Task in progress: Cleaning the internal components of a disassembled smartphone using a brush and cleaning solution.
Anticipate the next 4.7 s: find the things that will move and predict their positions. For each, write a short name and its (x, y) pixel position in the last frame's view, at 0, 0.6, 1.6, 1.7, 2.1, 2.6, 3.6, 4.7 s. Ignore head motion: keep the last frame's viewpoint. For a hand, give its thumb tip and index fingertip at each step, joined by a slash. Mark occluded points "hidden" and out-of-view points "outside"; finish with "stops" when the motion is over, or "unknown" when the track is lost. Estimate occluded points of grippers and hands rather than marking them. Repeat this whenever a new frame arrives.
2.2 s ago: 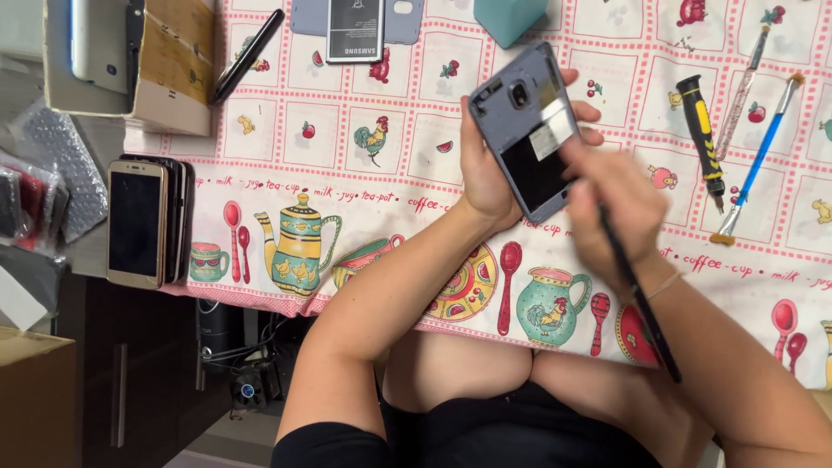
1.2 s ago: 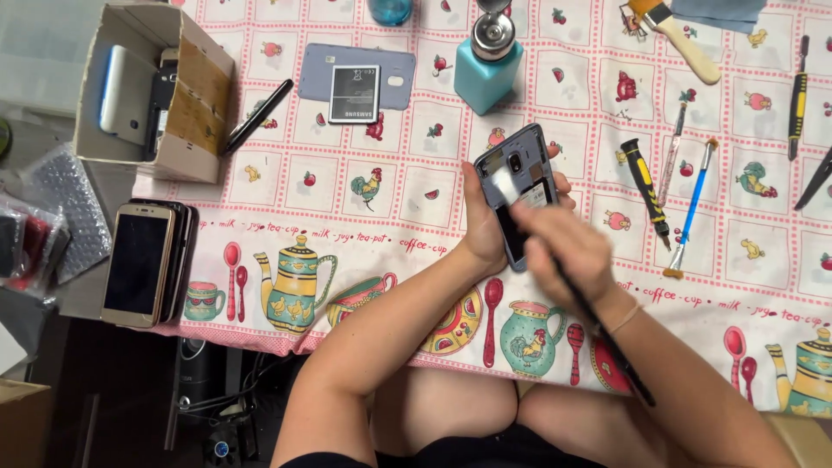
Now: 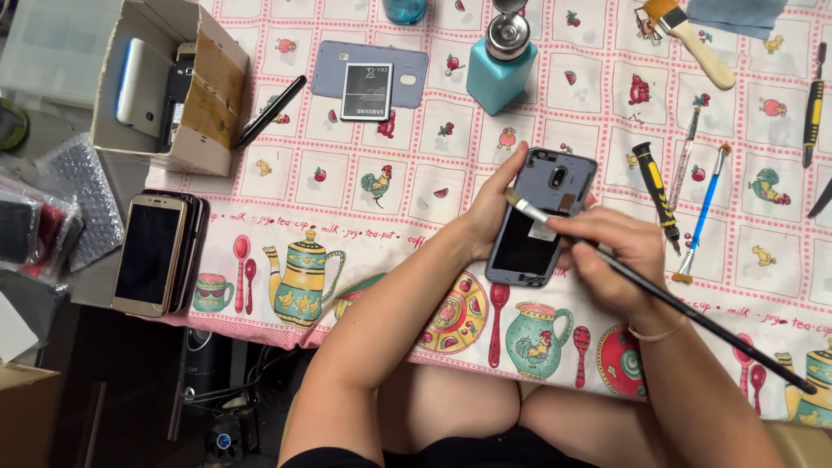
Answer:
opened blue-grey smartphone: (541, 216) (531, 223) (536, 229) stops
long black-handled brush: (657, 291) (674, 275) (665, 304) (652, 308) (659, 295) (680, 295) (691, 276) (685, 280)
left hand: (527, 144)/(586, 192) (537, 148)/(578, 223) (551, 153)/(582, 233) (551, 154)/(577, 235) stops
right hand: (576, 239)/(557, 216) (588, 225)/(570, 209) (570, 229)/(576, 224) (571, 226)/(575, 213) (590, 213)/(581, 194) (584, 224)/(568, 212) (593, 221)/(578, 210) (586, 228)/(568, 222)

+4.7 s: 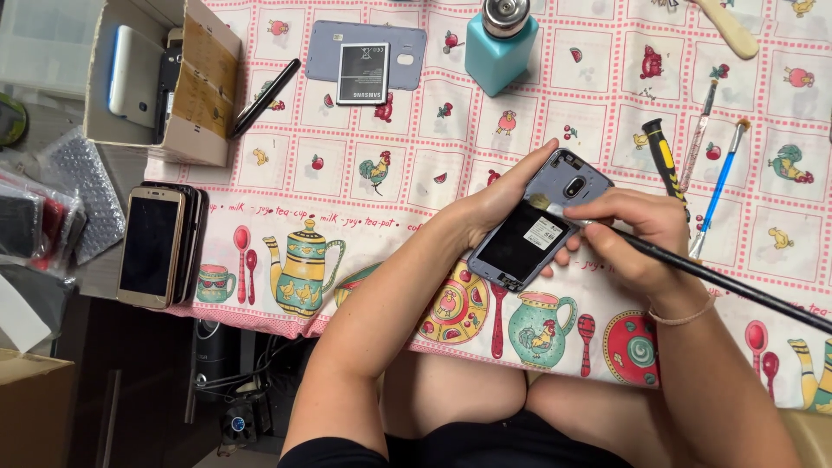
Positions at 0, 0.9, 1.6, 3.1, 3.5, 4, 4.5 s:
opened blue-grey smartphone: (539, 220) (535, 217) (534, 219) (529, 216) (532, 209) (535, 204) (522, 171)
long black-handled brush: (694, 268) (696, 271) (698, 266) (708, 264) (708, 244) (709, 248) (659, 270)
left hand: (558, 141)/(586, 223) (551, 138)/(588, 221) (550, 139)/(589, 223) (539, 137)/(588, 218) (532, 132)/(588, 209) (518, 125)/(591, 189) (474, 112)/(563, 126)
right hand: (590, 213)/(572, 207) (598, 198)/(583, 186) (603, 193)/(590, 180) (607, 193)/(595, 179) (604, 213)/(586, 206) (615, 190)/(604, 186) (582, 191)/(585, 184)

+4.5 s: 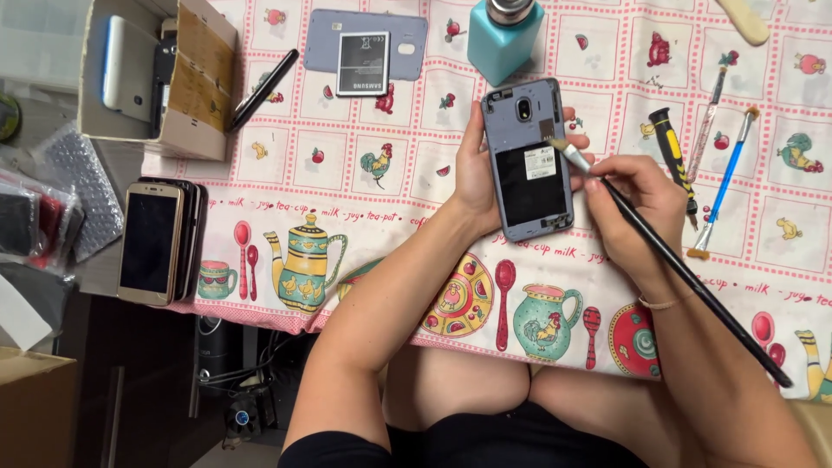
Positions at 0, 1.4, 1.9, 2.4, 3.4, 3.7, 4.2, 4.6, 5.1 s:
opened blue-grey smartphone: (528, 160) (553, 172) (553, 171) (546, 165) (541, 165) (537, 161) (501, 139) (502, 134) (482, 131)
long black-handled brush: (668, 260) (656, 263) (654, 259) (637, 272) (679, 271) (680, 273) (672, 261) (664, 257) (672, 267)
left hand: (478, 100)/(570, 113) (525, 109)/(600, 160) (521, 104)/(599, 153) (507, 104)/(590, 136) (494, 102)/(586, 124) (492, 100)/(586, 121) (436, 116)/(536, 93) (434, 118)/(541, 91) (410, 114)/(507, 87)
right hand: (589, 181)/(592, 173) (567, 240)/(552, 239) (563, 227)/(550, 226) (568, 212)/(559, 201) (563, 224)/(548, 219) (564, 226)/(551, 221) (580, 203)/(565, 191) (572, 206)/(555, 196) (585, 200)/(570, 192)

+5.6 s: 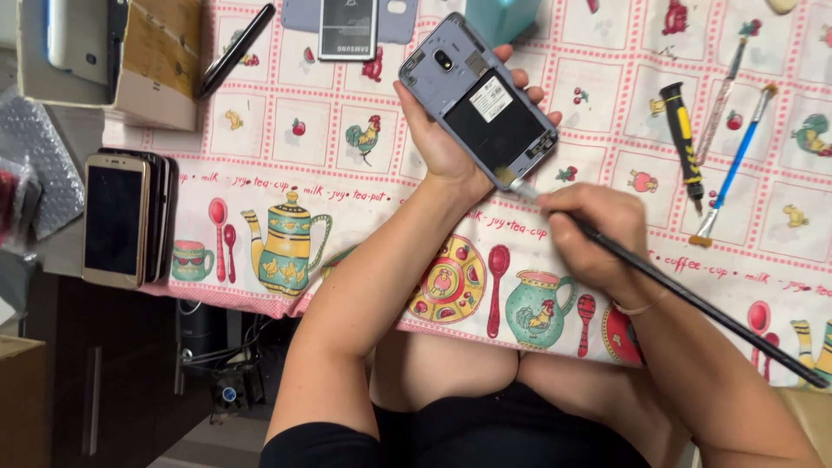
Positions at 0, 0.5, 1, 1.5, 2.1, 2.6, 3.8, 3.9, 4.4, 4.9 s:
opened blue-grey smartphone: (478, 100) (480, 104) (489, 105) (546, 152) (542, 159) (551, 183) (548, 183) stops
long black-handled brush: (663, 279) (674, 255) (712, 241) outside outside stops
left hand: (398, 85)/(504, 55) (399, 86)/(508, 55) (410, 78)/(528, 54) (503, 93)/(594, 87) (540, 102)/(567, 84) (554, 125)/(562, 108) (558, 148)/(544, 102) (556, 145)/(544, 102) (551, 143)/(538, 104) (549, 139)/(536, 99)
right hand: (562, 208)/(549, 198) (588, 192)/(572, 188) (672, 165)/(666, 146) outside outside (713, 122)/(693, 112) (588, 158)/(606, 116) (587, 160)/(604, 114) (575, 164)/(595, 120) (573, 161)/(589, 124)

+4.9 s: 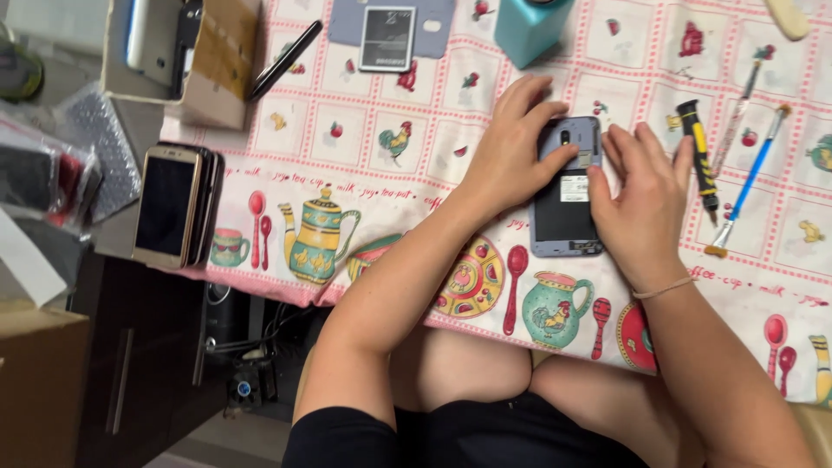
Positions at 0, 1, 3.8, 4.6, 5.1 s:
blue double-ended brush: (750, 181) (757, 176) outside outside outside
teal pump dispenser bottle: (530, 26) (530, 26) (530, 26) (507, 46) (516, 67)
left hand: (572, 146)/(561, 109) (547, 105)/(515, 50) (536, 89)/(507, 32) (522, 85)/(466, 12) (527, 93)/(495, 24)
right hand: (595, 167)/(611, 132) (736, 138)/(740, 154) outside (503, 52)/outside outside

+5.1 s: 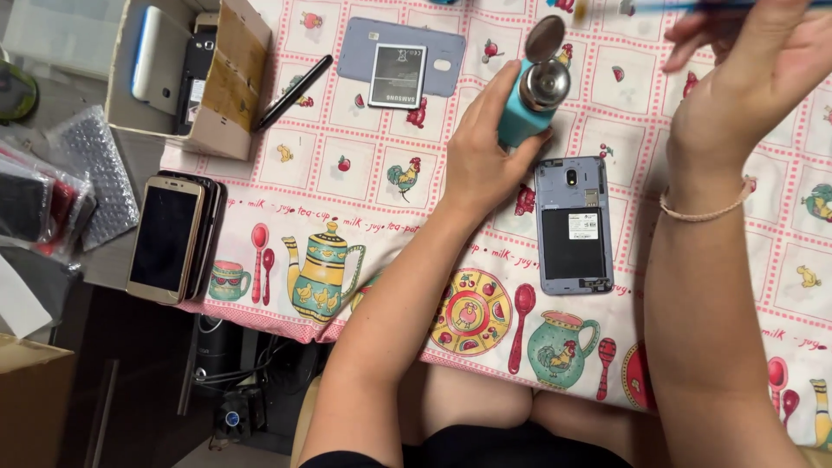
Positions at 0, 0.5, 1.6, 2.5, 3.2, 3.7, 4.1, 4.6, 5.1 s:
opened blue-grey smartphone: (573, 225) (573, 225) (573, 225) (573, 225) (573, 225) (578, 224) (575, 224) (599, 220) (590, 197)
blue double-ended brush: (709, 4) (643, 53) (611, 60) (626, 54) (646, 74) (703, 198) (728, 202) (737, 205) (691, 206)
left hand: (542, 133)/(515, 67) (543, 134)/(527, 71) (542, 134)/(521, 70) (542, 132)/(515, 68) (549, 129)/(481, 63) (569, 179)/(555, 161) (565, 216)/(545, 164) (538, 164)/(581, 153) (532, 151)/(585, 135)
right hand: outside/(736, 5) (685, 10)/(631, 50) (604, 12)/(641, 83) (628, 32)/(625, 64) (743, 74)/(700, 107) (673, 184)/(664, 177) (700, 186)/(687, 173) (714, 190)/(713, 167) (668, 188)/(657, 178)

